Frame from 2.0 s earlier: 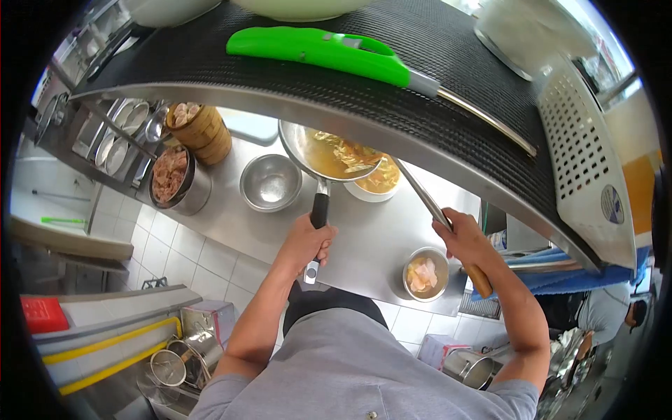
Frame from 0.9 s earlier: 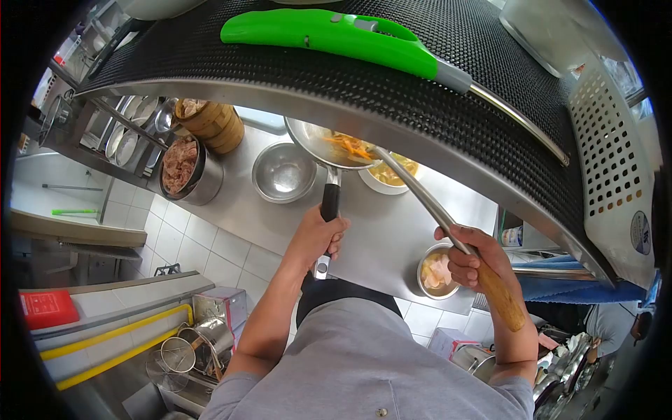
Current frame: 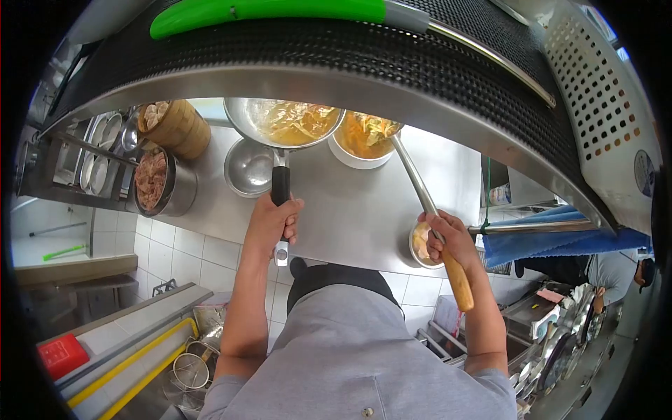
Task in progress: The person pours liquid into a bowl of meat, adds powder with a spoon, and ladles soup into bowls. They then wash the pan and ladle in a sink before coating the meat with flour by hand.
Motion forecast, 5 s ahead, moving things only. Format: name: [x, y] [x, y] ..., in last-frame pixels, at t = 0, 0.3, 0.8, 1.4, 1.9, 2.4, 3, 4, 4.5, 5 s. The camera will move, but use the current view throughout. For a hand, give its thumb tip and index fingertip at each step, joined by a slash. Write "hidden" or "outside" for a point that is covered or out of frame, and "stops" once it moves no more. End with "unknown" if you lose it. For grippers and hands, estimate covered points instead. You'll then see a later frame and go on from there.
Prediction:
steel frying pan with black handle: [282, 118] [287, 117] [281, 119] [287, 121] [283, 124] [287, 128] [292, 128] [260, 120] [260, 120] [275, 125]
steel ladle with wooden handle: [420, 189] [414, 198] [414, 186] [399, 164] [379, 196] [368, 193] [372, 192] [412, 191] [410, 193] [381, 172]
left hand: [303, 202]/[290, 202] [300, 202]/[287, 205] [298, 210]/[285, 210] [307, 220]/[294, 220] [312, 219]/[301, 221] [312, 216]/[300, 220] [312, 214]/[302, 216] [282, 215]/[270, 215] [279, 220]/[269, 224] [296, 228]/[287, 231]
right hand: [431, 216]/[423, 222] [413, 228]/[412, 234] [418, 225]/[423, 214] [420, 203]/[422, 210] [412, 223]/[398, 240] [402, 219]/[387, 236] [405, 218]/[390, 233] [428, 219]/[417, 228] [410, 235]/[412, 236] [399, 221]/[404, 216]

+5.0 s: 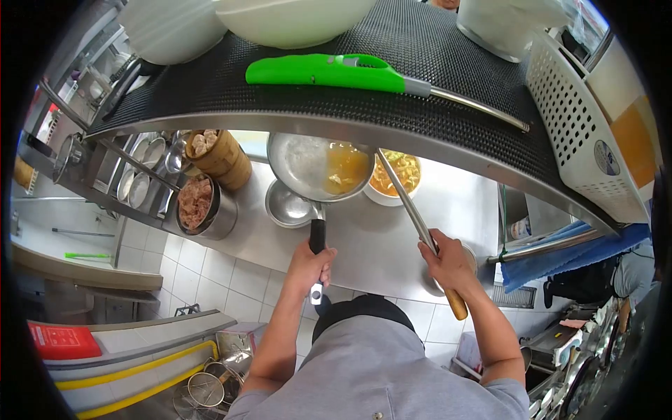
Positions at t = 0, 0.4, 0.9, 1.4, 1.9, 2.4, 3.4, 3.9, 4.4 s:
steel frying pan with black handle: [320, 163] [321, 164] [319, 163] [304, 171] [290, 193] [243, 264] [118, 284] [83, 234] [81, 185]
steel ladle with wooden handle: [408, 205] [408, 221] [423, 211] [451, 207] [451, 207] [345, 304] [144, 277] [102, 230] [92, 188]
left hand: [336, 251]/[328, 253] [347, 250]/[337, 254] [353, 246]/[345, 250] [345, 258]/[336, 260] [328, 296]/[318, 300] [274, 364]/[268, 362] [140, 308]/[141, 314] [92, 244]/[93, 251] [84, 198]/[84, 203]
right hand: [424, 246]/[428, 242] [428, 250]/[425, 259] [449, 235]/[441, 245] [470, 234]/[464, 242] [463, 241]/[457, 246] [369, 371]/[368, 359] [160, 289]/[162, 283] [108, 238]/[110, 234] [94, 198]/[98, 195]

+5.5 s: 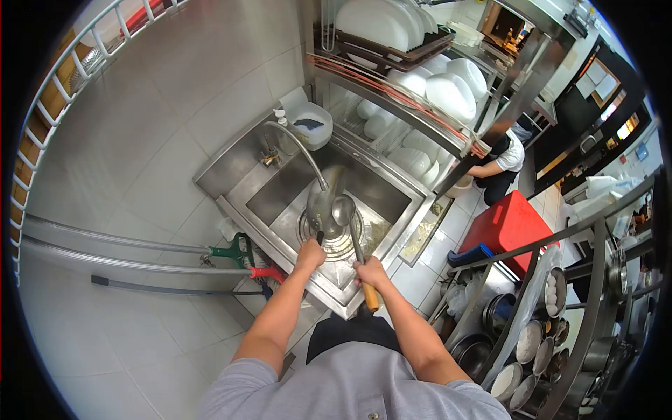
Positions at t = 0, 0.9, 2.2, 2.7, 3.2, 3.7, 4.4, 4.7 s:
steel ladle with wooden handle: [357, 248] [340, 212] hidden hidden hidden hidden [360, 217] [349, 223]
translucent plastic jug with white cap: [370, 322] [370, 322] [370, 322] [370, 322] [382, 285] [393, 247] hidden hidden
left hand: [320, 250]/[315, 252] [266, 154]/[261, 164] [397, 229]/[383, 226] unknown
right hand: [354, 264]/[358, 268] [352, 237]/[360, 234] [436, 241]/[435, 242] unknown

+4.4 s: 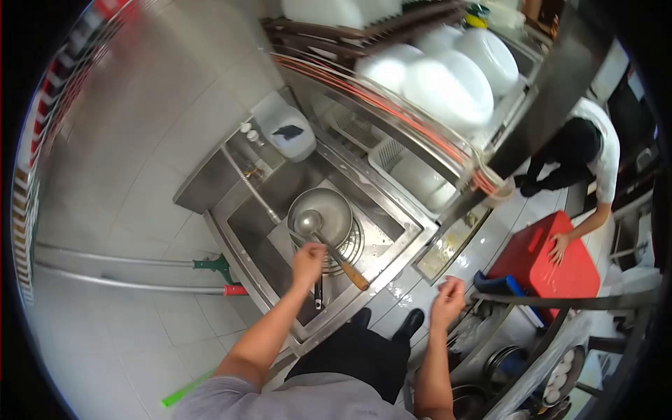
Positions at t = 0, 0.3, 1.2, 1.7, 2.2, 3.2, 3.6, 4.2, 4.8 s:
steel ladle with wooden handle: [331, 250] [328, 251] [320, 285] [333, 287] [337, 291] [333, 293] [317, 285] [329, 267] [308, 278]
left hand: [322, 248]/[323, 249] [299, 220]/[304, 226] [308, 262]/[314, 254] [312, 255]/[319, 249] [318, 244]/[321, 243] [315, 243]/[313, 244] [312, 256]/[315, 260] [317, 229]/[318, 234] [337, 264]/[335, 270]
right hand: [450, 280]/[445, 281] [333, 260]/[337, 259] [330, 329]/[332, 326] [336, 325]/[339, 322] [333, 322]/[347, 313] [327, 319]/[334, 315] [292, 246]/[304, 264] [322, 291]/[331, 291] [321, 322]/[329, 304]

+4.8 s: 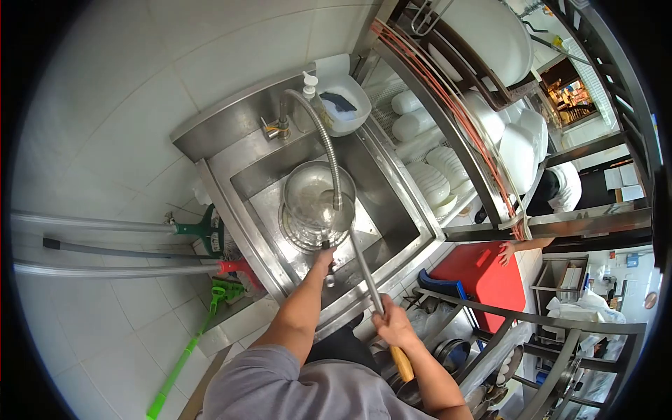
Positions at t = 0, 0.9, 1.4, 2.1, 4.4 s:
steel frying pan with black handle: [319, 195] [331, 212] [330, 226] [342, 199] hidden
steel ladle with wooden handle: [365, 273] [379, 289] [349, 277] [353, 277] hidden
left hand: [336, 247]/[331, 253] [317, 290]/[308, 290] [341, 271]/[340, 279] [273, 142]/[257, 136] unknown
right hand: [375, 316]/[378, 299] [382, 319]/[383, 307] [362, 313]/[366, 289] [367, 300]/[355, 295] unknown

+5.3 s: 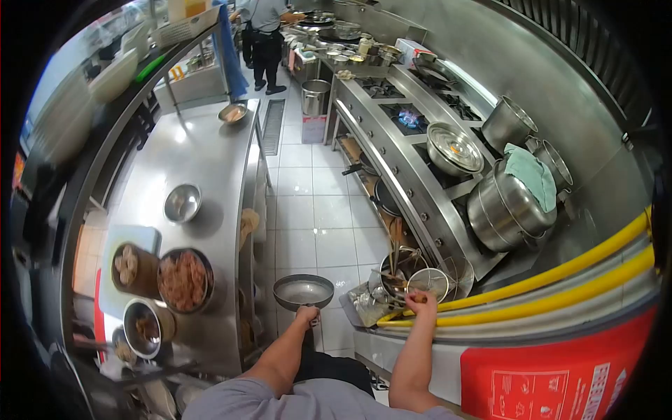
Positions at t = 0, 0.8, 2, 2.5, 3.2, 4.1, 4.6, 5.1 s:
steel frying pan with black handle: [303, 291] [347, 141] hidden hidden hidden hidden hidden hidden
small steel bowl of pale raw meat: [233, 112] [233, 112] [233, 112] [243, 106] [275, 81] [241, 131] [230, 153] [228, 160]
left hand: [319, 313]/[319, 313] [337, 190]/[330, 185] [248, 118]/[246, 126] [245, 113]/[242, 116] [273, 85]/[273, 86] [248, 135]/[243, 137] [237, 158]/[234, 159] [234, 165]/[231, 166]
right hand: [421, 290]/[419, 291] [330, 188]/[329, 194] [370, 136]/[369, 138] [320, 119]/[320, 119] [275, 87]/[269, 85] [251, 131]/[234, 132] [235, 153]/[226, 155] [230, 165]/[219, 169]

